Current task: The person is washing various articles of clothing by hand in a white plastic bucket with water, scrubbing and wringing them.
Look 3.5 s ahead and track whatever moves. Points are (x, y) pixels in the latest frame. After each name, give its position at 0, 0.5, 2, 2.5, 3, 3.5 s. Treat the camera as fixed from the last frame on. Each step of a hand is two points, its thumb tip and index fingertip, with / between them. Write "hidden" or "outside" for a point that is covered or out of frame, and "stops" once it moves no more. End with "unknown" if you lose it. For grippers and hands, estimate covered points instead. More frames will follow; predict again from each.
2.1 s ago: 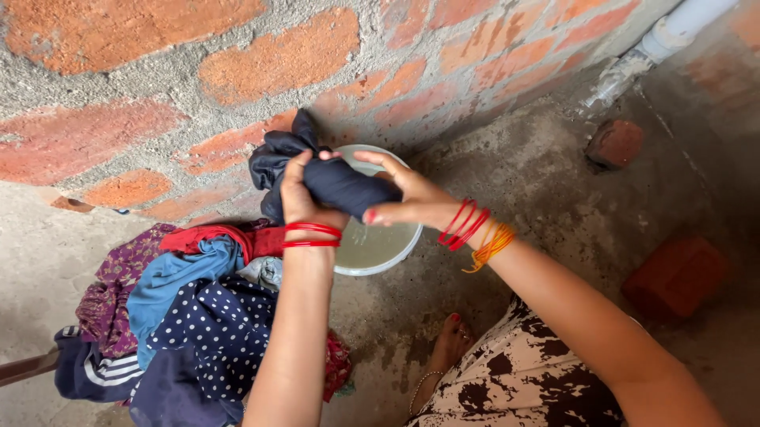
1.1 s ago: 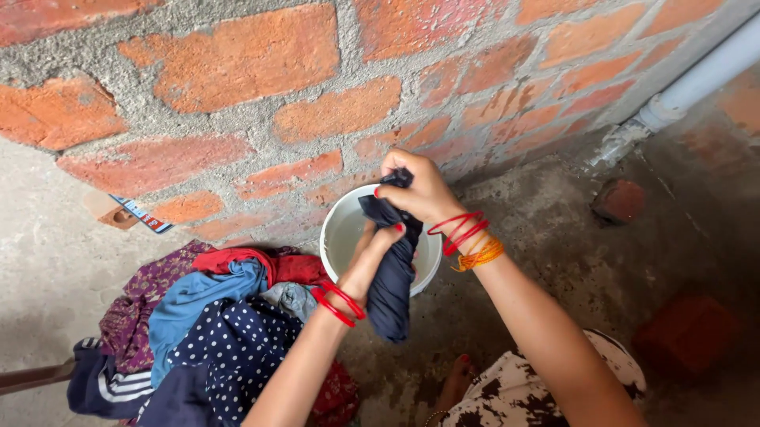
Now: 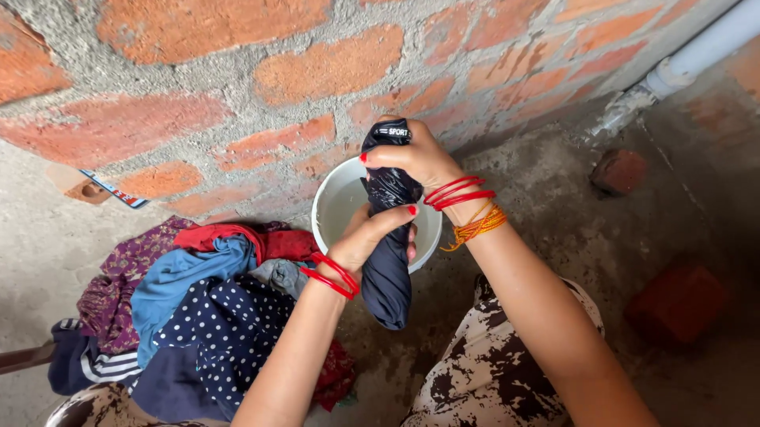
dark navy sports garment: (387, 219) (398, 226) (401, 250) (388, 221) (376, 210) (339, 231)
left hand: (411, 208)/(411, 213) (421, 212)/(411, 209) (427, 229)/(397, 227) (409, 222)/(382, 204) (361, 199)/(384, 188) (303, 227)/(321, 210)
right hand: (372, 158)/(373, 152) (358, 166)/(370, 165) (358, 179)/(366, 177) (368, 152)/(372, 171) (402, 146)/(383, 137) (363, 205)/(347, 197)

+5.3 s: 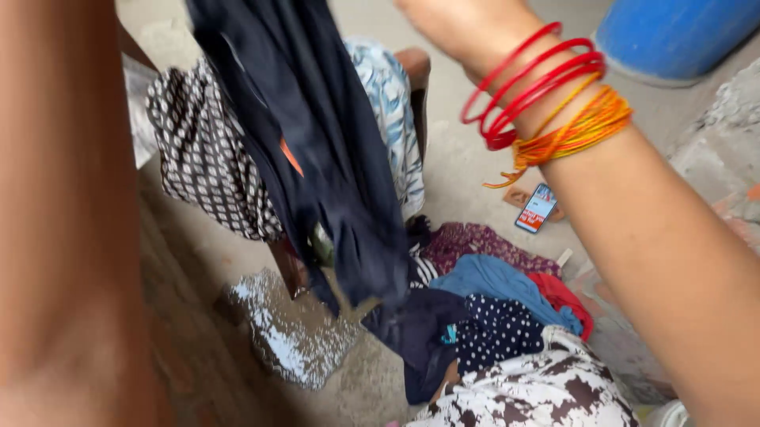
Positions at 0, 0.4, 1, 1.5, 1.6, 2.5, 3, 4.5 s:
navy polka-dot garment: (496, 332) (496, 332) (496, 332) (479, 333) (496, 351) outside outside outside

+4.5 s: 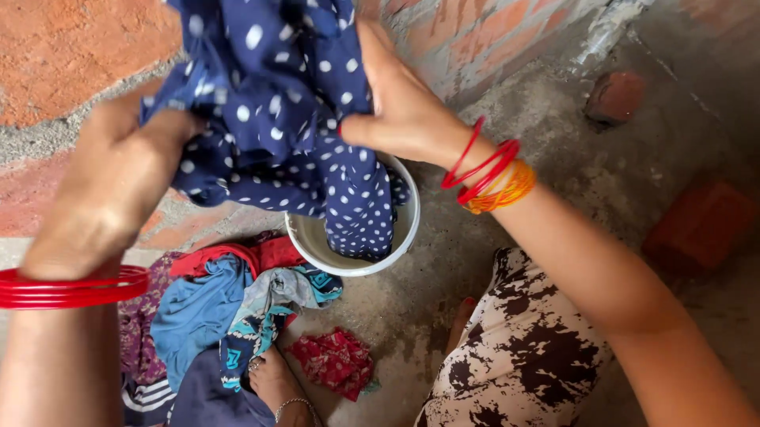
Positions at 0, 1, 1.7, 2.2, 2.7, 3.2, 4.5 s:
navy polka-dot garment: (291, 125) (358, 220) (352, 195) (313, 151) (343, 207) (355, 225) (354, 212)
left hand: (188, 120)/(211, 108) (344, 226)/(339, 222) (327, 202)/(326, 203) (277, 118)/(279, 126) (316, 198)/(311, 170) (329, 209)/(327, 192) (337, 210)/(328, 188)
right hand: (345, 101)/(333, 18) (372, 219)/(365, 207) (354, 185)/(359, 180) (346, 129)/(330, 85) (348, 174)/(341, 163) (348, 188)/(339, 177) (350, 192)/(352, 176)

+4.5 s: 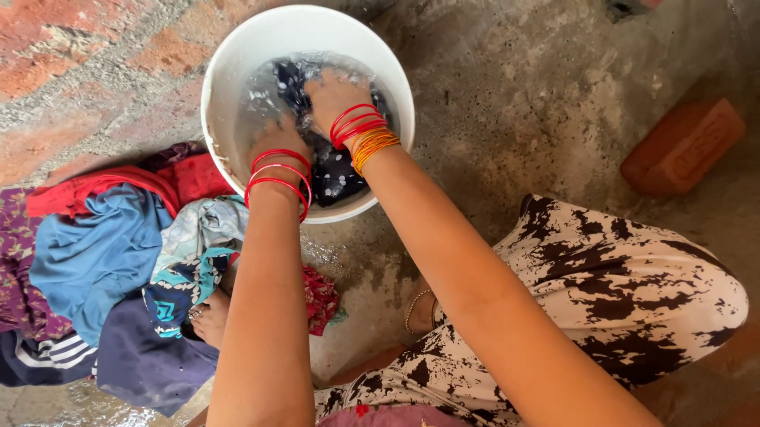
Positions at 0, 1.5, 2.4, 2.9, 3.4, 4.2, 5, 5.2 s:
navy polka-dot garment: (321, 140) (344, 121) (400, 129) (292, 51) (332, 113) (362, 120) (331, 89) (326, 95)
left hand: (296, 136)/(279, 103) (348, 149)/(314, 102) (186, 40)/(287, 36) (258, 44)/(308, 34) (224, 32)/(280, 17) (276, 47)/(318, 34) (269, 59)/(324, 50) (264, 53)/(314, 35)
right hand: (312, 110)/(314, 85) (314, 71)/(317, 38) (218, 26)/(261, 33) (222, 28)/(262, 20) (224, 28)/(260, 10) (259, 22)/(290, 24) (225, 73)/(281, 67) (238, 47)/(269, 47)

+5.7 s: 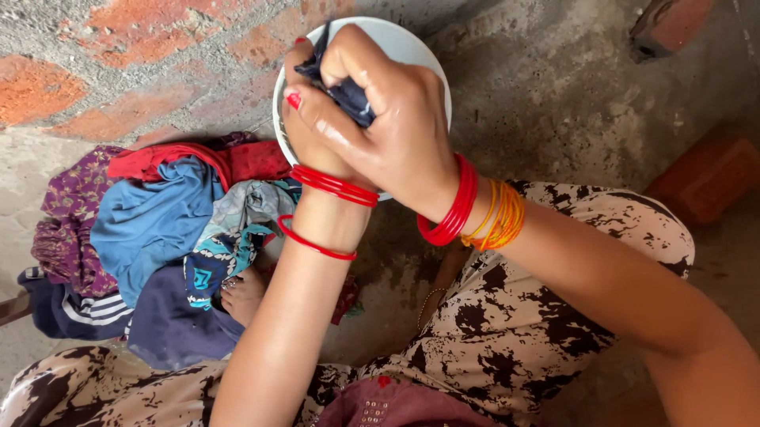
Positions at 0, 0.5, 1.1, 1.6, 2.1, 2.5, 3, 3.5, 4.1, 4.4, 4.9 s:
navy polka-dot garment: (348, 97) (359, 91) (396, 102) (399, 92) (393, 87) (322, 58) (396, 121) (370, 127) (390, 149) (378, 100) (386, 140)
left hand: (318, 66)/(354, 78) (329, 54)/(361, 63) (345, 73)/(387, 72) (341, 53)/(383, 53) (389, 13)/outside outside (353, 71)/(345, 111) (334, 131)/(325, 113) (367, 140)/(362, 141) (327, 78)/(361, 73) (332, 81)/(371, 73)
right hand: (308, 73)/(348, 81) (312, 67)/(354, 73) (348, 17)/(384, 43) (350, 45)/(384, 65) outside (386, 152)/(376, 130) (409, 114)/(403, 112) (385, 108)/(386, 106) (384, 128)/(390, 126) (339, 105)/(379, 121) (329, 58)/(371, 103)

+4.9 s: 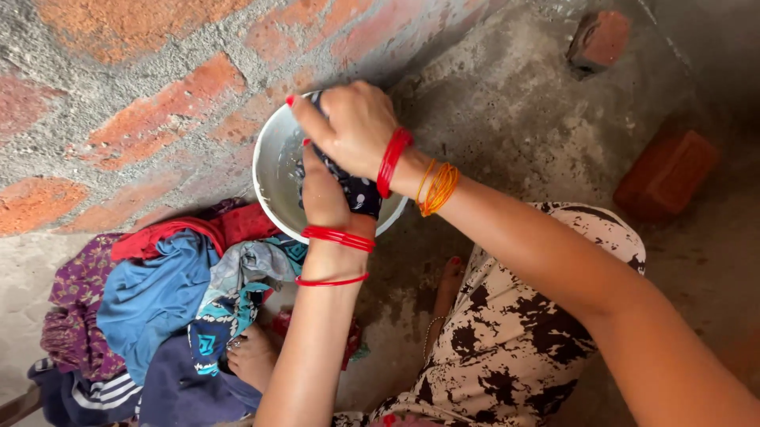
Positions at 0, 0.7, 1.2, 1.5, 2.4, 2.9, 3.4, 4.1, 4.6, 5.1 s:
navy polka-dot garment: (350, 178) (340, 183) (357, 179) (350, 168) (346, 157) (317, 148) (323, 174) (316, 149) (319, 148) (353, 173)
left hand: (298, 136)/(331, 124) (287, 128)/(322, 120) (304, 129)/(337, 121) (303, 122)/(337, 113) (313, 133)/(342, 131) (299, 133)/(334, 131) (283, 126)/(313, 114) (307, 133)/(338, 131) (305, 129)/(337, 122) (312, 128)/(345, 118)
right hand: (286, 120)/(330, 149) (279, 120)/(317, 147) (295, 111)/(335, 140) (297, 121)/(343, 147) (300, 126)/(323, 148) (289, 160)/(337, 180) (281, 137)/(320, 161) (288, 157)/(340, 175) (285, 137)/(338, 157) (298, 113)/(349, 144)

